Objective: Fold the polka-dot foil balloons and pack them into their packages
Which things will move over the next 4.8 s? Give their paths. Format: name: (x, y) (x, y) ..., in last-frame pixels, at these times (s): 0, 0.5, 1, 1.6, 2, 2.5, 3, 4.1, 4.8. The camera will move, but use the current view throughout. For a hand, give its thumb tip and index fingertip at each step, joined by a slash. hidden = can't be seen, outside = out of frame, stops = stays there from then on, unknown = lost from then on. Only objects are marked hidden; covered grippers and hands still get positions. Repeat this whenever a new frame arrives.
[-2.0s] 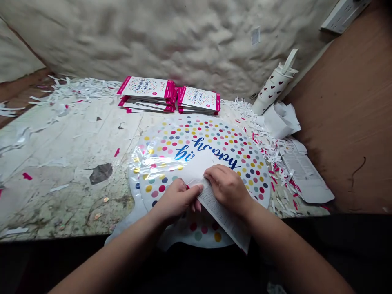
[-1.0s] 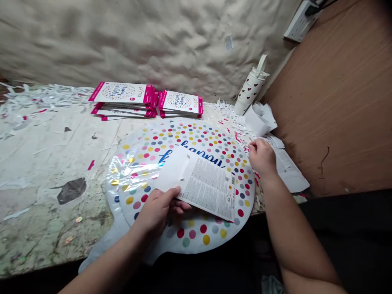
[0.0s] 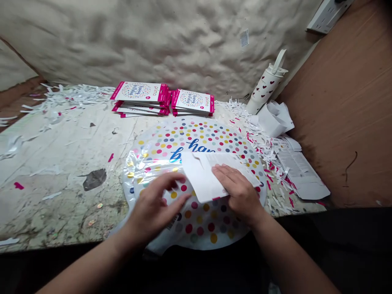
white and pink balloon package: (214, 174) (202, 177) (201, 171) (195, 165) (197, 175) (197, 146) (132, 87) (133, 92) (133, 92)
left hand: (190, 195)/(188, 177) (186, 217)/(193, 214) (183, 191)/(185, 192) (182, 184)/(183, 189) (177, 179)/(177, 179) (166, 169)/(174, 149) (141, 97)/(144, 89) (199, 213)/(186, 206) (143, 244)/(170, 199)
right hand: (222, 186)/(207, 172) (213, 216)/(207, 211) (212, 200)/(199, 189) (198, 203)/(191, 189) (217, 198)/(214, 202) (227, 147)/(229, 133) (239, 181)/(235, 175) (218, 240)/(210, 212) (214, 232)/(199, 227)

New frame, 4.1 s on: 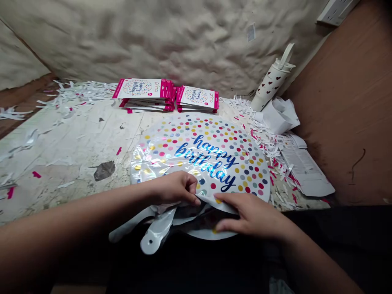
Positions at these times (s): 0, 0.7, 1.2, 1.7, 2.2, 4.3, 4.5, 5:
polka-dot foil birthday balloon: (202, 167) (200, 167) (200, 165) (200, 164) (198, 168) (177, 142) (175, 140) (226, 100)
left hand: (204, 203)/(191, 197) (150, 230)/(176, 189) (165, 201)/(184, 197) (180, 198)/(190, 193) (156, 198)/(175, 184) (178, 189)/(183, 189) (141, 164)/(148, 162) (167, 186)/(170, 161)
right hand: (221, 229)/(213, 203) (217, 222)/(203, 217) (228, 236)/(217, 197) (234, 209)/(224, 170) (265, 194)/(252, 180) (173, 172)/(157, 152) (171, 171)/(163, 159) (229, 108)/(227, 109)

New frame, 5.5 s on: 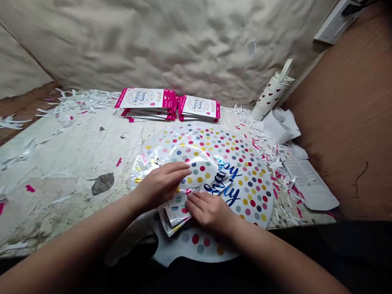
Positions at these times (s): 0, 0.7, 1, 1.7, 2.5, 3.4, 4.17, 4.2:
polka-dot foil birthday balloon: (185, 181) (193, 184) (193, 184) (199, 188) (191, 175) (199, 178) (218, 205) (218, 194)
right hand: (190, 206)/(185, 203) (231, 178)/(224, 171) (233, 175)/(226, 173) (231, 204)/(233, 185) (226, 176)/(225, 184) (214, 196)/(208, 193) (227, 202)/(221, 200) (227, 197)/(223, 197)

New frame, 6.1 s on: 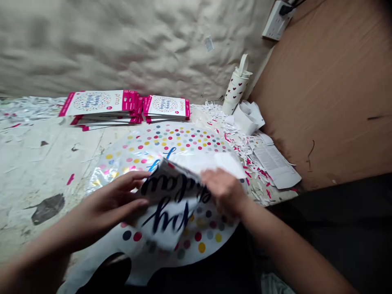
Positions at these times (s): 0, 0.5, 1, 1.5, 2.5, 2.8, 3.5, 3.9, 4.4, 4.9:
polka-dot foil birthday balloon: (171, 200) (206, 209) (236, 175) (224, 179) (210, 177) (205, 174) (188, 162) hidden hidden hidden
white and pink balloon package: (211, 166) (196, 185) (181, 205) (178, 215) (179, 214) (176, 218) (196, 154) (189, 188) (187, 205) (194, 205)
left hand: (143, 199)/(153, 177) (195, 179)/(202, 169) (168, 209)/(165, 215) (199, 192)/(204, 187) (201, 188)/(199, 187) (200, 188)/(199, 188) (179, 181)/(173, 145) (172, 182)/(176, 181) (176, 198)/(171, 220) (182, 202)/(179, 226)
right hand: (210, 184)/(198, 178) (219, 200)/(210, 180) (240, 172)/(241, 166) (229, 172)/(227, 165) (208, 170)/(211, 166) (204, 183)/(205, 184) (202, 175)/(207, 160) (211, 151)/(205, 157) (179, 191)/(176, 196) (188, 193)/(185, 200)

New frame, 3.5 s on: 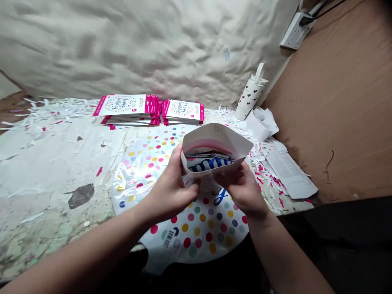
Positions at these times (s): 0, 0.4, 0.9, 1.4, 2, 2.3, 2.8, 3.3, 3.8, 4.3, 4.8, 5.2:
white and pink balloon package: (216, 155) (207, 187) (199, 204) (205, 205) (210, 213) (210, 214) (208, 177) (191, 179) (191, 177) (190, 171) (188, 175) (189, 175)
left hand: (201, 179)/(197, 145) (195, 179)/(197, 179) (194, 196)/(189, 216) (199, 199)/(196, 222) (203, 203)/(199, 221) (201, 202)/(199, 221) (194, 190)/(191, 178) (175, 188)/(183, 181) (188, 218)/(188, 212) (176, 187)/(181, 187) (179, 193)/(179, 195) (183, 193)/(183, 201)
right hand: (221, 174)/(226, 161) (230, 153)/(223, 158) (196, 189)/(192, 193) (204, 192)/(200, 199) (208, 192)/(204, 198) (206, 193)/(200, 194) (216, 197)/(206, 177) (224, 178)/(224, 174) (207, 209)/(203, 209) (208, 199)/(193, 189) (196, 205)/(188, 197) (191, 197)/(181, 195)

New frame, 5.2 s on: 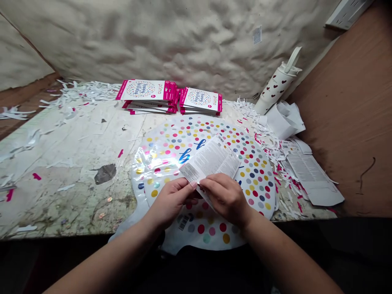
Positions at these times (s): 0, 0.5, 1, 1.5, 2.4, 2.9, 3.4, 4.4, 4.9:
white and pink balloon package: (210, 165) (246, 159) (196, 94) stops
polka-dot foil birthday balloon: (206, 173) (206, 173) (206, 173) (211, 162) (209, 173) (206, 171) (208, 147) (204, 146) (204, 147)
left hand: (201, 183)/(200, 191) (211, 180)/(223, 145) (197, 102)/(203, 100) (219, 219)/(216, 214) (154, 211)/(178, 195) (164, 208)/(179, 201) (167, 153)/(164, 164) (190, 178)/(187, 158) (222, 187)/(213, 160)
right hand: (209, 188)/(199, 184) (262, 169)/(266, 155) (253, 179)/(249, 171) (251, 227)/(235, 218) (235, 203)/(227, 206) (268, 204)/(259, 185) (266, 164)/(265, 166) (254, 170)/(259, 160) (253, 138)/(270, 128)

